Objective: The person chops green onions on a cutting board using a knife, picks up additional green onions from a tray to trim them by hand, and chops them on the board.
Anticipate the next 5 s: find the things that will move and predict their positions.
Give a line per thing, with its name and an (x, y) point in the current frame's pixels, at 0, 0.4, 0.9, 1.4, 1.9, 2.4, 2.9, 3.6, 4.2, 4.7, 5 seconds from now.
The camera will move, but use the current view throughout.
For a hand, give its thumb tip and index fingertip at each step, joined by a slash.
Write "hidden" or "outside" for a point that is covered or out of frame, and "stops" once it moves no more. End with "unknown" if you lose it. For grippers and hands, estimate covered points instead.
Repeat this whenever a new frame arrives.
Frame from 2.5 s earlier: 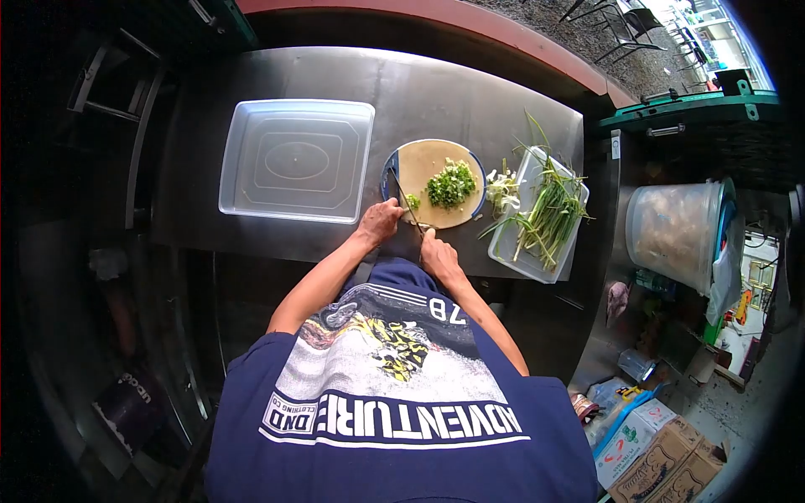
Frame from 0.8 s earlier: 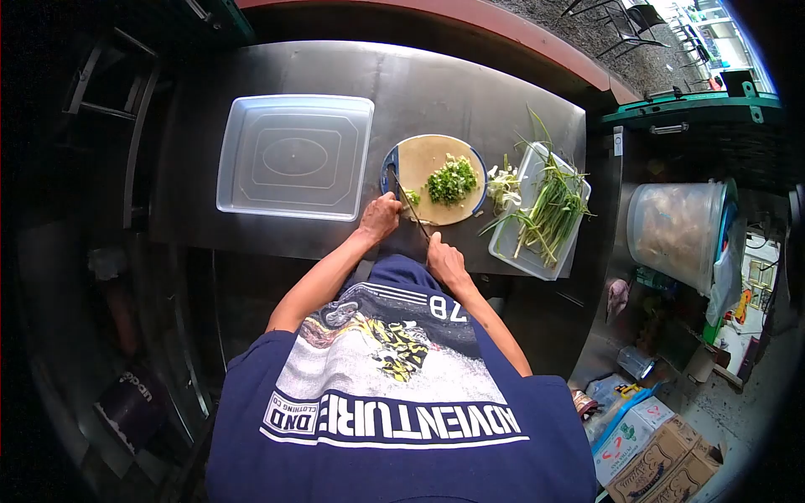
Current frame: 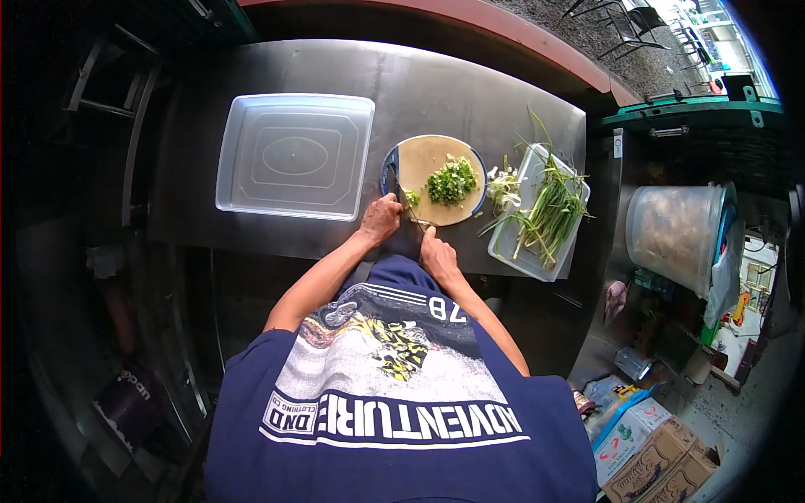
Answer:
kitchen knife: (407, 205) (402, 196) (407, 202) (405, 201) (405, 198) (435, 195) (421, 208) (419, 208) (415, 203) (417, 210) (412, 199)
right hand: (427, 242)/(432, 234) (420, 225)/(425, 214) (425, 238)/(429, 232) (425, 238)/(429, 234) (422, 234)/(426, 226) (435, 233)/(446, 232) (428, 246)/(437, 243) (427, 244)/(437, 241) (428, 238)/(431, 234) (431, 246)/(435, 242) (425, 236)/(429, 230)

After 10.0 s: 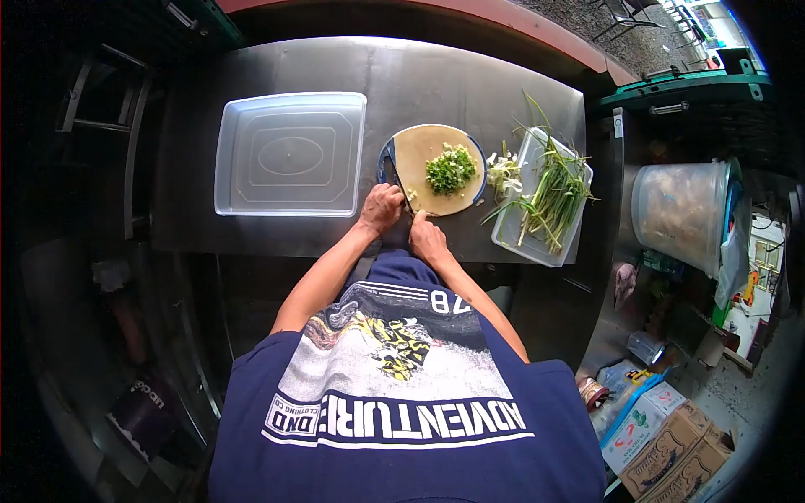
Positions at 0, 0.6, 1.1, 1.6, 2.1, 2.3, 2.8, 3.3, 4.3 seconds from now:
kitchen knife: (404, 192) (404, 192) (400, 185) (414, 191) (435, 188) (428, 195) (442, 187) (451, 183) (426, 172)
right hand: (417, 229)/(423, 221) (419, 229)/(423, 222) (415, 218)/(419, 207) (432, 224)/(439, 218) (448, 219)/(456, 215) (447, 226)/(453, 218) (460, 221)/(468, 215) (461, 214)/(469, 211) (432, 203)/(437, 202)

